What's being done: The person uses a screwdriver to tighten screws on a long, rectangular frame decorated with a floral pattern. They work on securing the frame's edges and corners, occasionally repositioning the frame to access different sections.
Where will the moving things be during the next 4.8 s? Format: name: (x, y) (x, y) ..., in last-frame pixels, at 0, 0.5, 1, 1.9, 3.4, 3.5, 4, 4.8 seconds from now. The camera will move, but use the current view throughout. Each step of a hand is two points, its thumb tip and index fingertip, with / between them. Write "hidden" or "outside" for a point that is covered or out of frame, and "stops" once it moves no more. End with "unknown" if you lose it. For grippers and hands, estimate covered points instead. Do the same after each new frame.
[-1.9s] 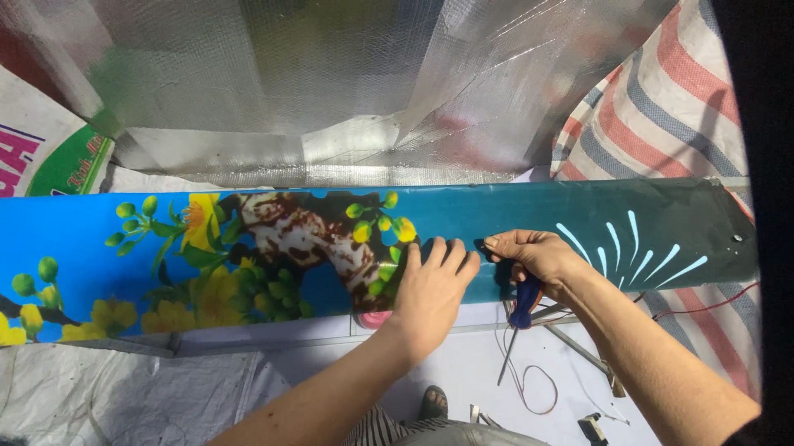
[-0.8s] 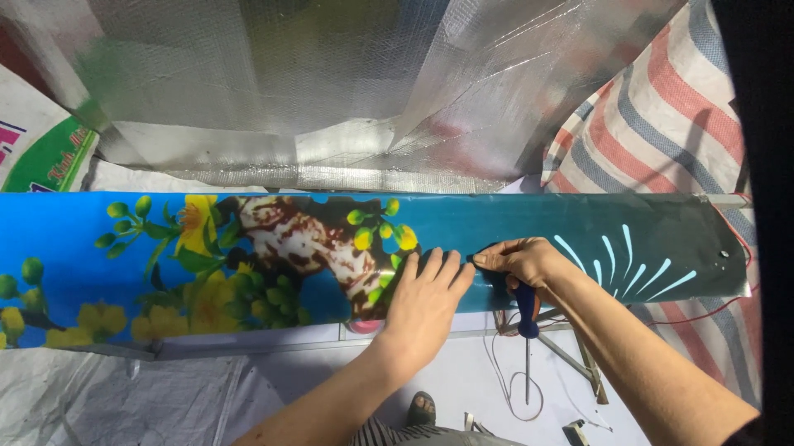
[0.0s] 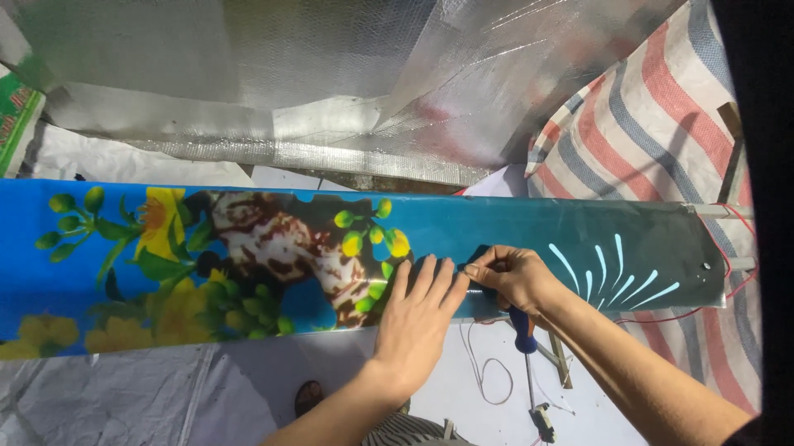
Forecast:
blue and orange screwdriver: (526, 343) (525, 345) (519, 351) (509, 348) (587, 345) (591, 338) (592, 331) (612, 353)
left hand: (438, 318)/(459, 272) (454, 308)/(462, 275) (468, 279)/(462, 274) (460, 295)/(467, 275) (476, 303)/(462, 289) (475, 291)/(461, 284) (464, 265)/(434, 270) (459, 282)/(453, 280)
right hand: (469, 269)/(475, 275) (468, 267)/(475, 275) (466, 272)/(471, 274) (479, 260)/(481, 268) (507, 275)/(507, 275) (509, 269)/(510, 269) (507, 271)/(511, 267) (554, 264)/(542, 265)

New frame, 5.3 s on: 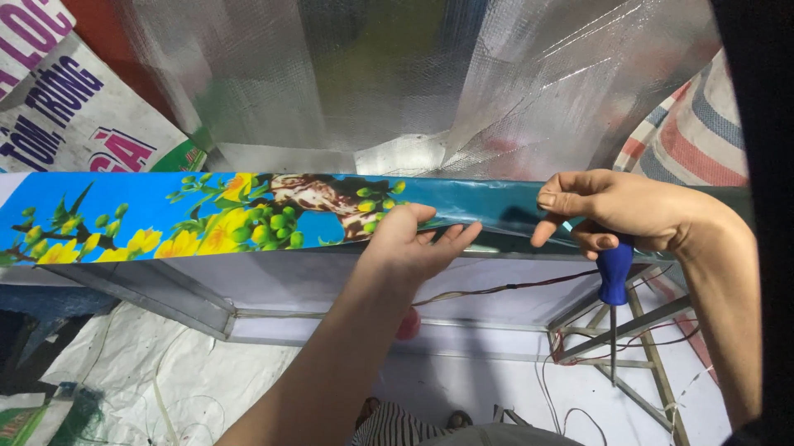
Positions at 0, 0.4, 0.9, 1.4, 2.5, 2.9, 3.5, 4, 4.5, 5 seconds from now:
blue and orange screwdriver: (613, 296) (556, 294) (515, 304) (521, 309) (498, 306) (505, 309) stops
long blue floral sheet: (372, 208) (370, 238) (380, 239) stops
small metal screw: hidden hidden (453, 238) (464, 241) (471, 229) (469, 234) (468, 236) (467, 240) hidden hidden
left hand: (430, 213)/(445, 226) (436, 276)/(436, 284) (436, 289)/(432, 295) (451, 256)/(455, 245) (446, 269)/(461, 245) (442, 269)/(459, 244) (436, 276)/(460, 241) (449, 259)/(452, 232) (480, 223)/(470, 235) (478, 224)/(470, 238)
right hand: (545, 196)/(544, 215) (491, 212)/(494, 221) (459, 236)/(465, 239) (469, 238)/(476, 242) (477, 227)/(486, 236) (472, 234)/(481, 239) (472, 236)/(480, 239) (469, 239)/(478, 245) (471, 242)/(478, 249) (474, 249)/(476, 250)

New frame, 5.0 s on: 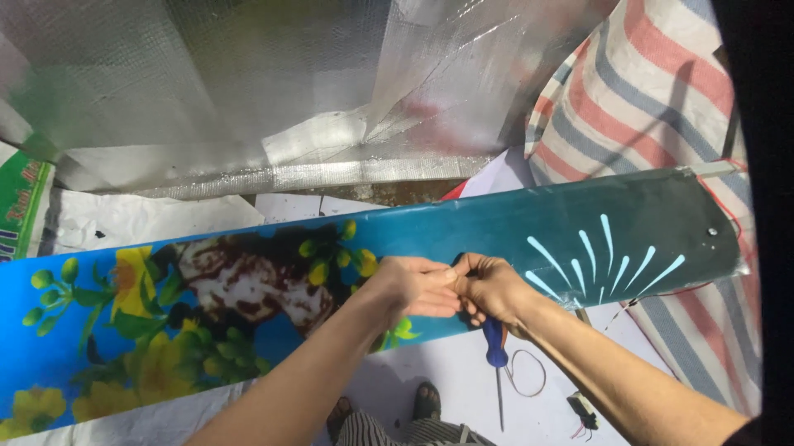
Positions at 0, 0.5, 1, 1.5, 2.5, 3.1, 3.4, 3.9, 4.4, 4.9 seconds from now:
blue and orange screwdriver: (496, 358) (503, 361) (489, 362) (491, 368) hidden hidden hidden (514, 364) (509, 365) (504, 369)
left hand: (457, 267)/(441, 268) (457, 275)/(448, 267) (444, 301)/(441, 285) (443, 298)/(441, 290) (436, 299)/(440, 291) (445, 299)/(446, 290) (441, 302)/(445, 292) (440, 307)/(441, 297) (437, 306)/(434, 295) (433, 303)/(433, 290)

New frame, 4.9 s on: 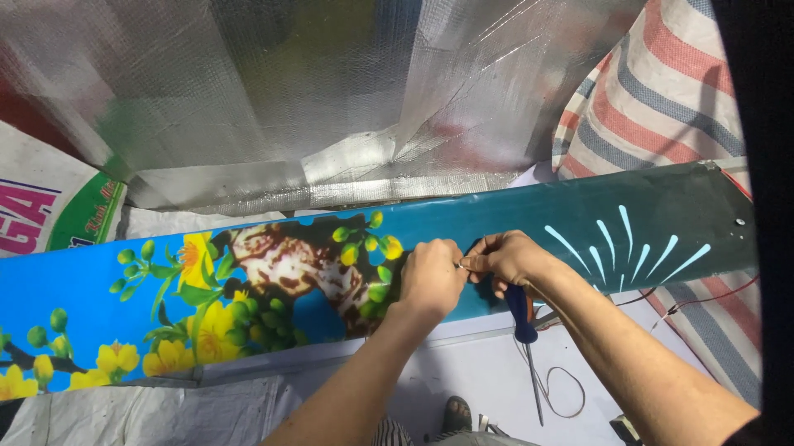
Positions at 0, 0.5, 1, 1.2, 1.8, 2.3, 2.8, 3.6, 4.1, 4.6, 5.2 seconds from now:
blue and orange screwdriver: (526, 334) (526, 333) (527, 332) (526, 333) (529, 333) (531, 334) (526, 333) (563, 198) (572, 192) (571, 185) (533, 200)
right hand: (471, 265)/(469, 268) (465, 262)/(468, 266) (468, 263)/(470, 267) (465, 263)/(470, 267) (463, 268)/(469, 270) (461, 265)/(472, 268) (464, 262)/(474, 265) (598, 74)/(596, 80) (581, 117)/(580, 123) (639, 68)/(599, 96) (569, 96)/(554, 125)

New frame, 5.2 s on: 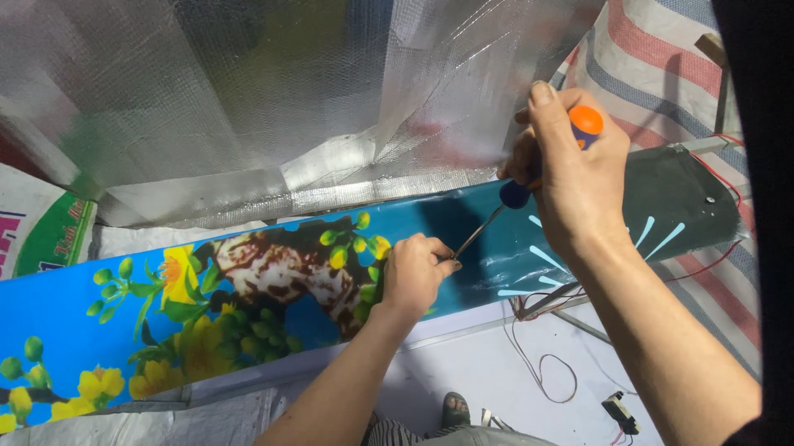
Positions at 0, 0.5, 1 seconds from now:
right hand: (544, 91)/(531, 118) (547, 124)/(542, 113) (533, 130)/(525, 120)

